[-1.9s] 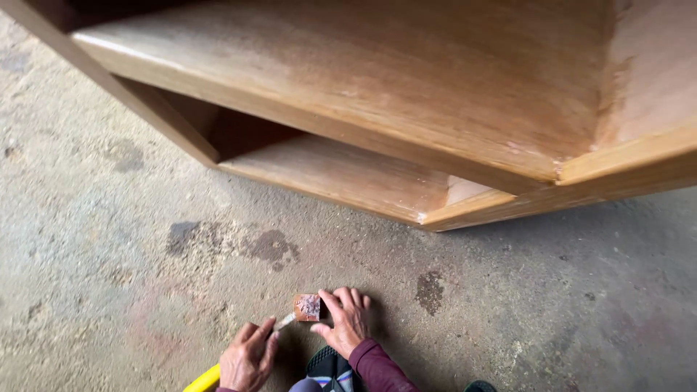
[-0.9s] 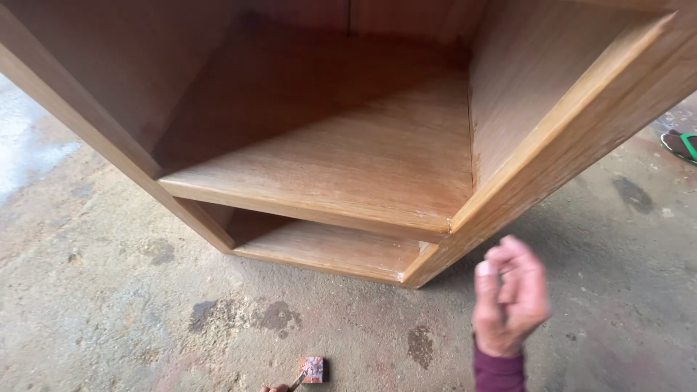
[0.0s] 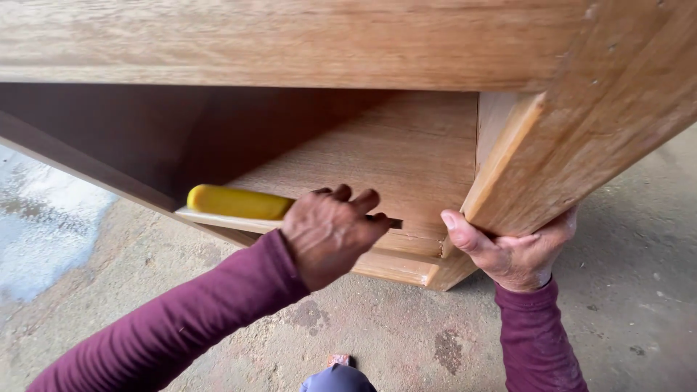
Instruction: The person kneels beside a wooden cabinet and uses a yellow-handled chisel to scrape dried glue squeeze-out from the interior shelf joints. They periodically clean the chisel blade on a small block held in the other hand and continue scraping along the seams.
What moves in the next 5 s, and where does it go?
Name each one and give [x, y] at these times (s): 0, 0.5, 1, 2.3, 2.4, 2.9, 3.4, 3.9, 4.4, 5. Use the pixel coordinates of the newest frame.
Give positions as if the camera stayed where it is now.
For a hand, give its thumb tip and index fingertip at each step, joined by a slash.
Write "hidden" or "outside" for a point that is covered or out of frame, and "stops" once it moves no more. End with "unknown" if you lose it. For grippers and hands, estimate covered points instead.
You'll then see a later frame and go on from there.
yellow-handled chisel: [289, 210] [336, 211] [342, 212] [352, 206] [358, 205] [359, 212] [342, 210] [328, 207] [178, 331] [205, 384]
left hand: [353, 227]/[384, 217] [406, 245]/[411, 235] [410, 245]/[417, 234] [420, 242]/[414, 238] [425, 243]/[419, 238] [427, 247]/[419, 241] [409, 250]/[402, 244] [390, 237]/[396, 233] [247, 313]/[250, 309] [241, 366]/[245, 368]
right hand: [448, 228]/[566, 190] [455, 240]/[606, 184] [455, 234]/[604, 206] [474, 236]/[589, 150] [473, 235]/[590, 148] [473, 238]/[588, 150] [479, 233]/[599, 147] [476, 230]/[590, 152] [489, 206]/[574, 168] [483, 271]/[484, 244]

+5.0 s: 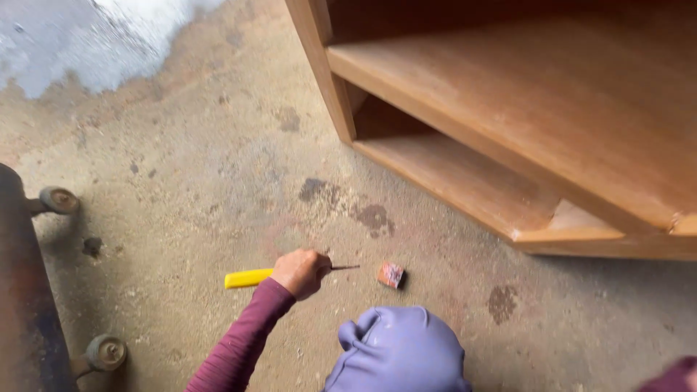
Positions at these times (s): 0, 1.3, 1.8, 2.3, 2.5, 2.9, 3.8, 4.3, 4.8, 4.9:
yellow-handled chisel: [285, 274] [279, 227] [319, 209] [407, 202] [472, 177] [443, 220] [442, 215] [428, 220] [427, 203] [486, 166]
small wooden block: [391, 275] [411, 226] [430, 245] [461, 220] [449, 233] [468, 222] [474, 220] [471, 222] [448, 239] [436, 250]
left hand: [323, 270]/[325, 272] [328, 218]/[341, 193] [383, 213]/[419, 179] [470, 207]/[481, 178] [531, 217]/[570, 174] [524, 235]/[541, 190] [535, 252]/[521, 256] [522, 249]/[507, 253] [515, 216]/[525, 204] [556, 203]/[591, 175]
right hand: [608, 265]/[624, 238] [412, 248]/[425, 218] [472, 278]/[463, 228] [527, 228]/[501, 197] [544, 235]/[513, 203] [558, 246]/[546, 197] [531, 257]/[538, 199] [525, 252]/[534, 199] [514, 268]/[513, 217] [507, 282]/[502, 228]

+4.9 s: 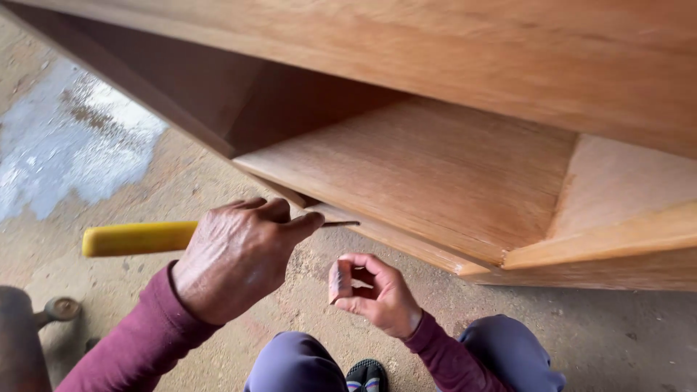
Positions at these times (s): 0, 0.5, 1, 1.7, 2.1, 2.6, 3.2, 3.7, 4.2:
yellow-handled chisel: [216, 234] [352, 214] [380, 220] [343, 261] [363, 330] [388, 345] [405, 363] [410, 366] [404, 363]
small wooden block: [340, 281] [344, 301] [344, 307] hidden hidden hidden hidden hidden hidden
left hand: [284, 246]/[319, 221] [396, 231]/[435, 223] [419, 247]/[456, 240] [390, 262]/[417, 231] [405, 289]/[423, 248] [437, 301]/[430, 281] [451, 317]/[444, 309] [457, 313]/[445, 306] [455, 311]/[442, 305]
right hand: [339, 301]/[342, 258] [339, 319]/[339, 280] [339, 320]/[336, 291] [328, 322]/[331, 280] [329, 305]/[320, 275] [337, 326]/[324, 299] [348, 327]/[328, 307] [374, 300]/[337, 302] [364, 349]/[338, 313]

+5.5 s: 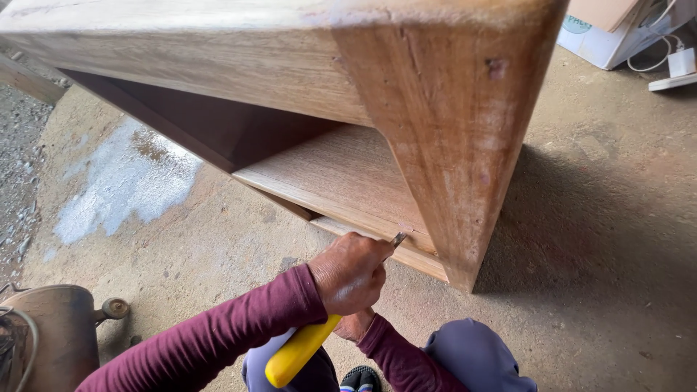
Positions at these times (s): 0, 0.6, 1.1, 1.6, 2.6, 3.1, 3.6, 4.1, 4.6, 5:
yellow-handled chisel: [333, 311] [338, 305] [346, 304] [347, 310] [339, 319] [331, 296] [323, 297] [268, 225] [210, 243] [203, 255]
small wooden block: hidden hidden hidden [298, 274] [299, 276] [306, 268] [314, 258] [321, 249] [340, 231] [324, 238]
left hand: [377, 271]/[375, 268] [381, 265]/[381, 259] [384, 270]/[384, 258] [387, 271]/[384, 259] [371, 273]/[377, 250] [366, 256]/[367, 241] [359, 263]/[366, 240] [301, 214]/[323, 190] [262, 243]/[265, 228] [248, 249]/[248, 239]
right hand: [326, 293]/[309, 283] [340, 277]/[314, 274] [329, 283]/[314, 273] [303, 288]/[300, 267] [303, 287]/[297, 264] [339, 264]/[306, 264] [338, 255]/[305, 251] [318, 263]/[325, 232] [332, 258]/[355, 214] [315, 263]/[338, 218]

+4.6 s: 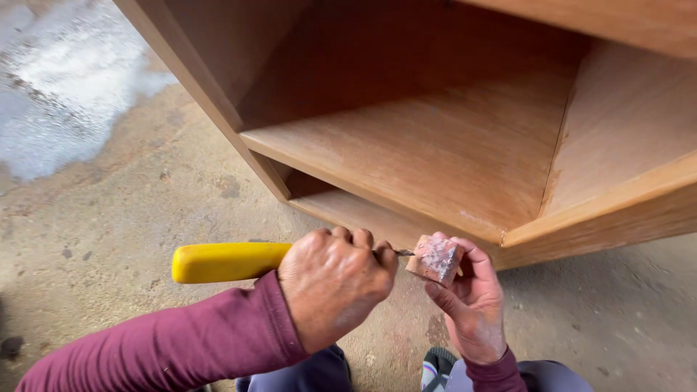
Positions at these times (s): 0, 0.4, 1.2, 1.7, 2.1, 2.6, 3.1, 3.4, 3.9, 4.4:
yellow-handled chisel: [292, 260] [275, 274] [272, 290] [293, 303] [309, 299] [356, 306] [384, 316] [395, 315] [404, 318] [406, 314]
small wooden block: [436, 259] [417, 266] [406, 278] [410, 303] [432, 308] [487, 311] [480, 308] [483, 310] [486, 312] [492, 318]
left hand: [368, 268]/[368, 250] [349, 275]/[346, 261] [342, 293]/[340, 277] [349, 317]/[357, 298] [364, 315]/[378, 297] [390, 279]/[415, 257] [421, 280]/[417, 276] [428, 287]/[423, 278] [438, 287]/[434, 281] [437, 279]/[433, 273]
right hand: [430, 290]/[451, 243] [410, 293]/[434, 244] [399, 304]/[422, 257] [405, 325]/[423, 279] [429, 331]/[444, 287] [485, 328]/[497, 291] [481, 326]/[492, 291] [484, 328]/[495, 292] [488, 330]/[499, 295] [494, 336]/[505, 299]

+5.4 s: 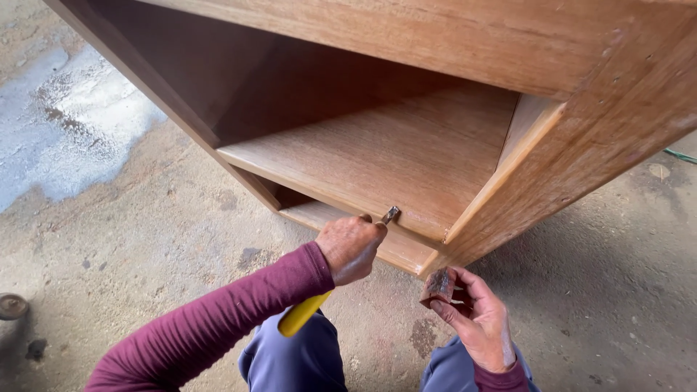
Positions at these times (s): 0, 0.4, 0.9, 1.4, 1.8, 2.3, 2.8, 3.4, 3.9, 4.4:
yellow-handled chisel: [338, 274] [339, 271] [330, 281] [346, 280] [343, 279] [333, 263] [371, 162] [370, 167] [353, 162] [326, 155]
left hand: [364, 247]/[367, 244] [367, 238]/[364, 236] [356, 248]/[358, 243] [370, 248]/[369, 244] [374, 245]/[371, 247] [366, 236]/[381, 229] [402, 189]/[424, 201] [402, 199]/[407, 210] [382, 192]/[381, 199] [359, 186]/[358, 188]

